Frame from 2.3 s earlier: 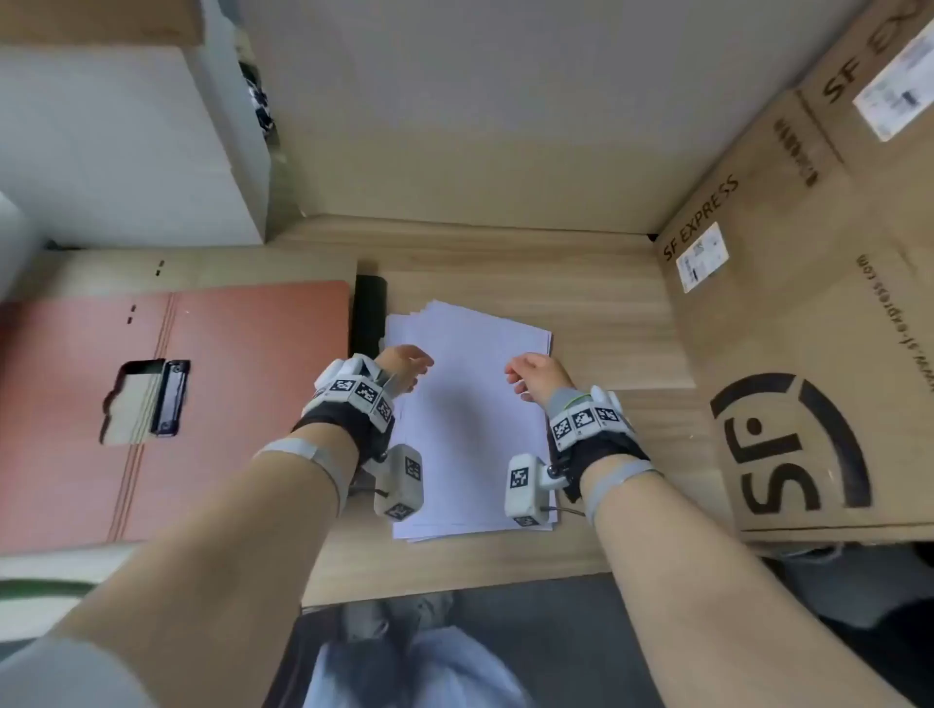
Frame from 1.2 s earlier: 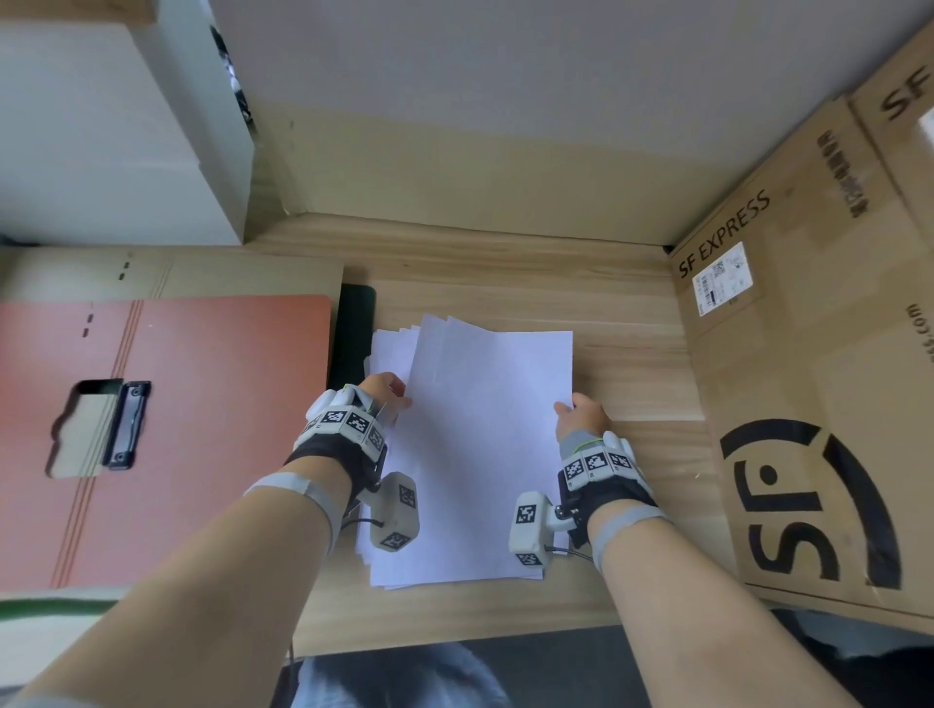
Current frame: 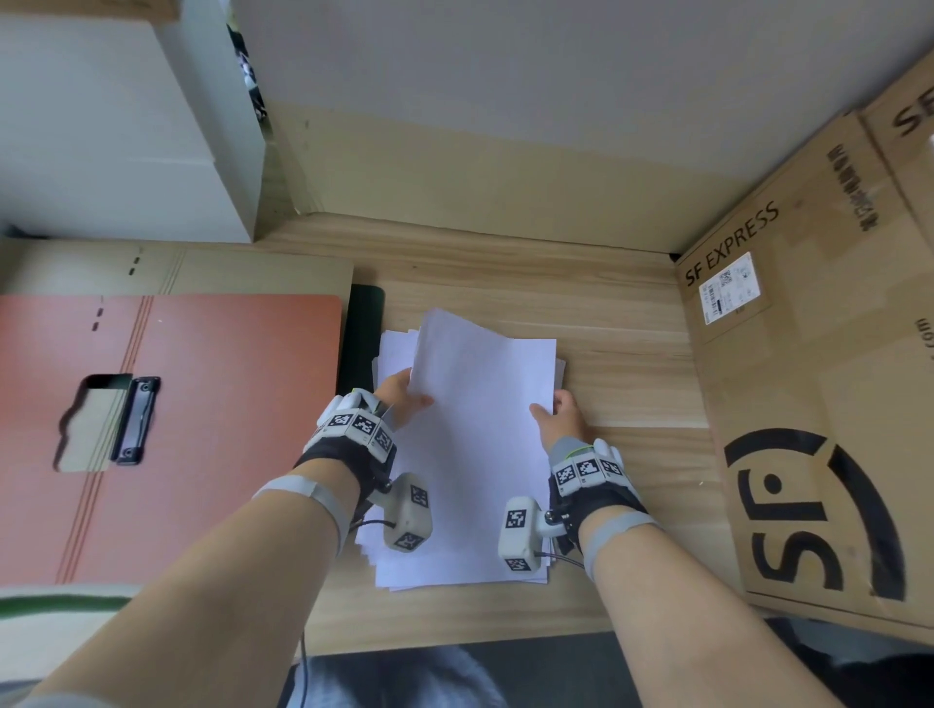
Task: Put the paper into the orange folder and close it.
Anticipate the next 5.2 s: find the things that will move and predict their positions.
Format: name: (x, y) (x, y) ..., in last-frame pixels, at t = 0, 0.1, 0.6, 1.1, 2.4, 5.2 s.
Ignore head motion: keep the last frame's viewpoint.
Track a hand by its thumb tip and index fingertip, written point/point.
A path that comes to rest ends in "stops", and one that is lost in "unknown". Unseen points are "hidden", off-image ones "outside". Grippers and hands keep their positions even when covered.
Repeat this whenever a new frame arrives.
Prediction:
orange folder: (146, 431) (146, 431) (146, 431) (146, 431) (31, 408) (194, 378)
bunch of white paper sheets: (474, 445) (480, 430) (475, 296) (457, 291) (261, 414) (325, 381)
left hand: (430, 395)/(425, 379) (432, 379)/(431, 363) (416, 298)/(416, 261) (395, 308)/(390, 288) (134, 419)/(116, 420) outside
right hand: (536, 408)/(542, 400) (533, 398)/(559, 383) (519, 314)/(533, 289) (490, 328)/(503, 326) (297, 416)/(342, 399) (395, 365)/(406, 371)

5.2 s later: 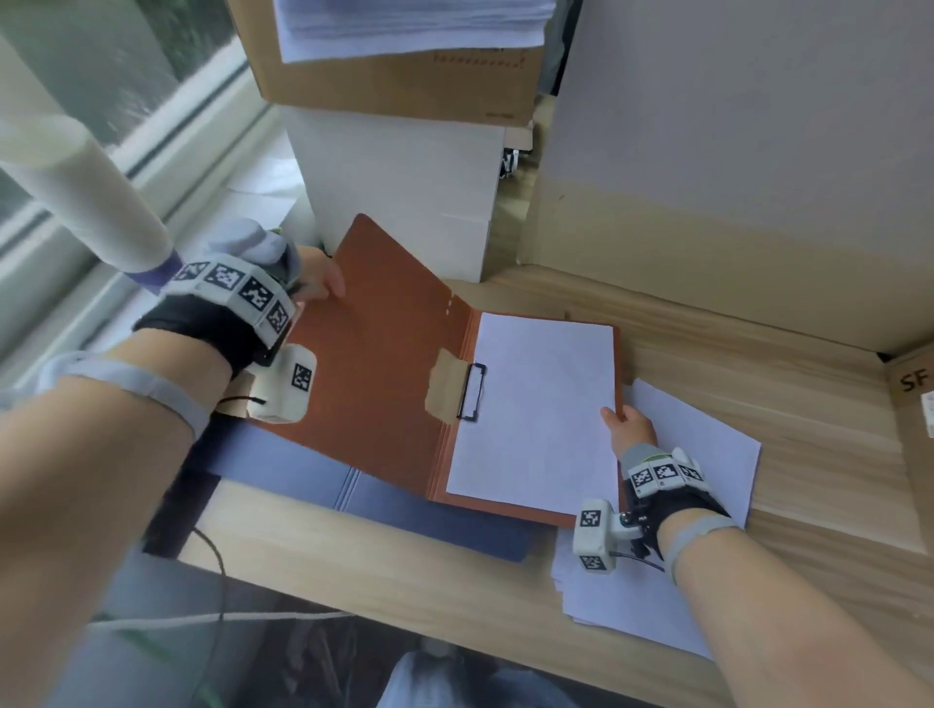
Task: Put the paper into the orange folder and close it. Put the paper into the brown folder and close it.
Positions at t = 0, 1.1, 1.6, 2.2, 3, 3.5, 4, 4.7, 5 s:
orange folder: (445, 387) (551, 419) (627, 400) (839, 421) (854, 424) (847, 429) stops
bunch of white paper sheets: (537, 412) (472, 385) (599, 384) (746, 384) (775, 393) (774, 406) stops
left hand: (320, 292)/(325, 291) (596, 420)/(612, 405) (582, 373)/(586, 351) (743, 408)/(739, 381) (772, 434)/(775, 414) (746, 427)/(750, 411) (629, 432)/(649, 395) (611, 420)/(603, 413) (601, 435)/(594, 397)
right hand: (604, 410)/(606, 418) (601, 443)/(610, 427) (694, 427)/(698, 407) (924, 462)/(915, 443) (911, 469)/(925, 437) (881, 454)/(869, 436) (757, 446)/(747, 433) (728, 475)/(741, 473) (738, 480)/(750, 480)

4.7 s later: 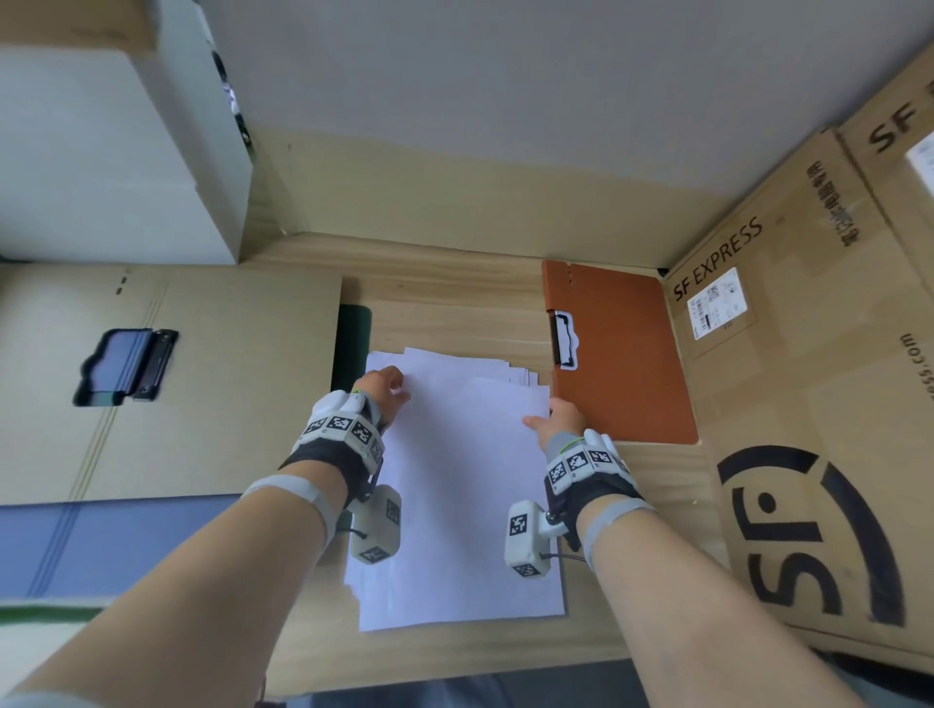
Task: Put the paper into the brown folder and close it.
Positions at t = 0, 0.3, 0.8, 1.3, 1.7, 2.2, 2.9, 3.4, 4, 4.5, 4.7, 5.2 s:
bunch of white paper sheets: (464, 493) (464, 494) (460, 499) (465, 506) (470, 492) (453, 494) (455, 486) (453, 470) (463, 377) (445, 315) (445, 322) (382, 301)
left hand: (401, 393)/(397, 386) (394, 411)/(387, 371) (403, 404)/(394, 360) (407, 389)/(399, 391) (393, 403)/(395, 393) (406, 387)/(401, 384) (411, 376)/(390, 368) (407, 345)/(402, 351) (409, 345)/(401, 329) (404, 323)/(389, 287) (390, 337)/(381, 317) (322, 306)/(314, 290)
right hand: (524, 420)/(542, 413) (533, 423)/(550, 418) (525, 421)/(531, 421) (533, 415)/(537, 407) (550, 408)/(555, 399) (530, 423)/(544, 411) (525, 415)/(545, 406) (519, 400)/(545, 385) (539, 303)/(538, 293) (489, 321)/(509, 305) (471, 343)/(499, 335) (426, 308)/(448, 308)

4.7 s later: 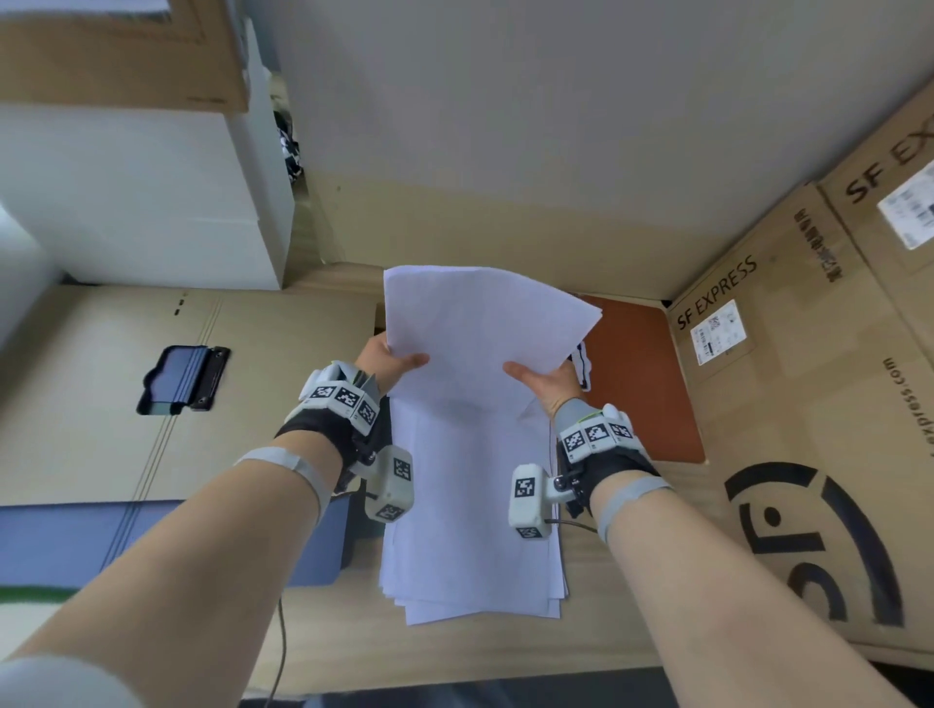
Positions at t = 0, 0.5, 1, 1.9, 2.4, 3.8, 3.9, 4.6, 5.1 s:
brown folder: (193, 391) (193, 391) (193, 391) (186, 430) (185, 436) (261, 436) (266, 439) (280, 409) (374, 424)
bunch of white paper sheets: (479, 343) (425, 324) (326, 378) (320, 414) (307, 430) (355, 430) (357, 432) (375, 420) (427, 473)
left hand: (430, 355)/(419, 338) (370, 327)/(360, 313) (201, 400)/(192, 371) (220, 408)/(204, 403) (212, 413)/(197, 418) (141, 411)/(120, 390) (122, 418)/(83, 398) (63, 307)/(99, 311) (406, 378)/(432, 373)
right hand: (501, 362)/(524, 355) (462, 330)/(479, 331) (358, 372)/(394, 370) (357, 411)/(374, 407) (343, 418)/(380, 411) (422, 405)/(435, 399) (423, 409)/(438, 402) (434, 402)/(449, 395) (449, 390)/(432, 412)

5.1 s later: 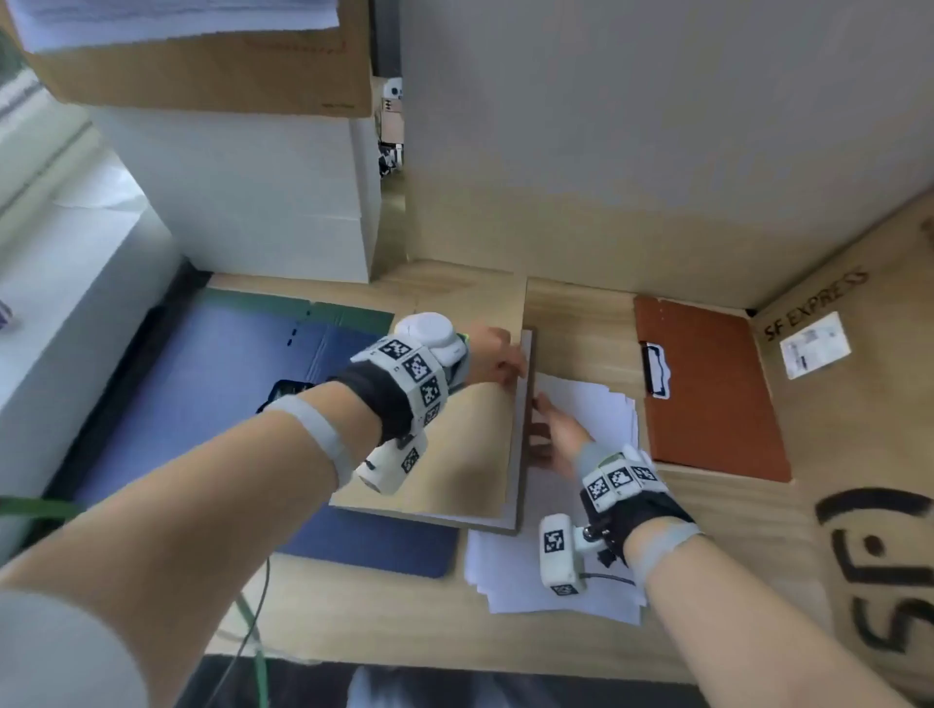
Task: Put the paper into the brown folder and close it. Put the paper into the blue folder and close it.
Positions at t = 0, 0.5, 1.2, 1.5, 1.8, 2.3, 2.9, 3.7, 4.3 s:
brown folder: (460, 416) (473, 408) (706, 392) (719, 387) stops
bunch of white paper sheets: (514, 467) (400, 372) (645, 359) (662, 362) stops
left hand: (504, 374)/(525, 370) (511, 389)/(527, 371) (626, 396)/(632, 370) (651, 402)/(658, 379) (651, 406)/(652, 378) (655, 408)/(658, 382) (557, 404)/(553, 376) (510, 413)/(505, 388) (520, 412)/(507, 413)
right hand: (534, 389)/(514, 408) (534, 418)/(537, 394) (786, 418)/(781, 398) (803, 412)/(790, 397) (771, 410)/(781, 382) (761, 412)/(751, 388) (648, 405)/(631, 396) (628, 430)/(637, 421) (651, 427)/(650, 413)

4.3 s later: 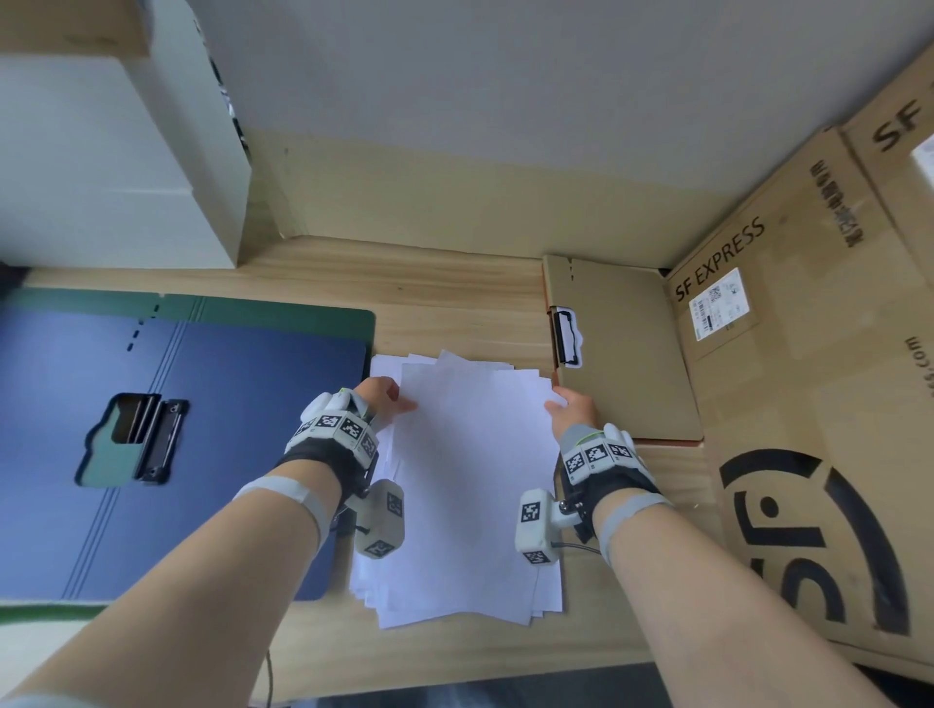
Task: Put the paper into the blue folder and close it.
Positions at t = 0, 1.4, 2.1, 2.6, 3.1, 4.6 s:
blue folder: (149, 445) (149, 445) (149, 445) (149, 445) (157, 428) (186, 437)
bunch of white paper sheets: (464, 489) (445, 356) (385, 356) (300, 432) (279, 438) (270, 433)
left hand: (412, 403)/(394, 407) (394, 364)/(388, 334) (321, 361)/(321, 337) (179, 439)/(156, 415) (163, 435)/(140, 438) (173, 421)/(148, 425)
right hand: (553, 406)/(555, 390) (490, 369)/(499, 348) (428, 367)/(443, 364) (338, 435)/(370, 430) (309, 451)/(342, 443) (339, 410)/(367, 400)

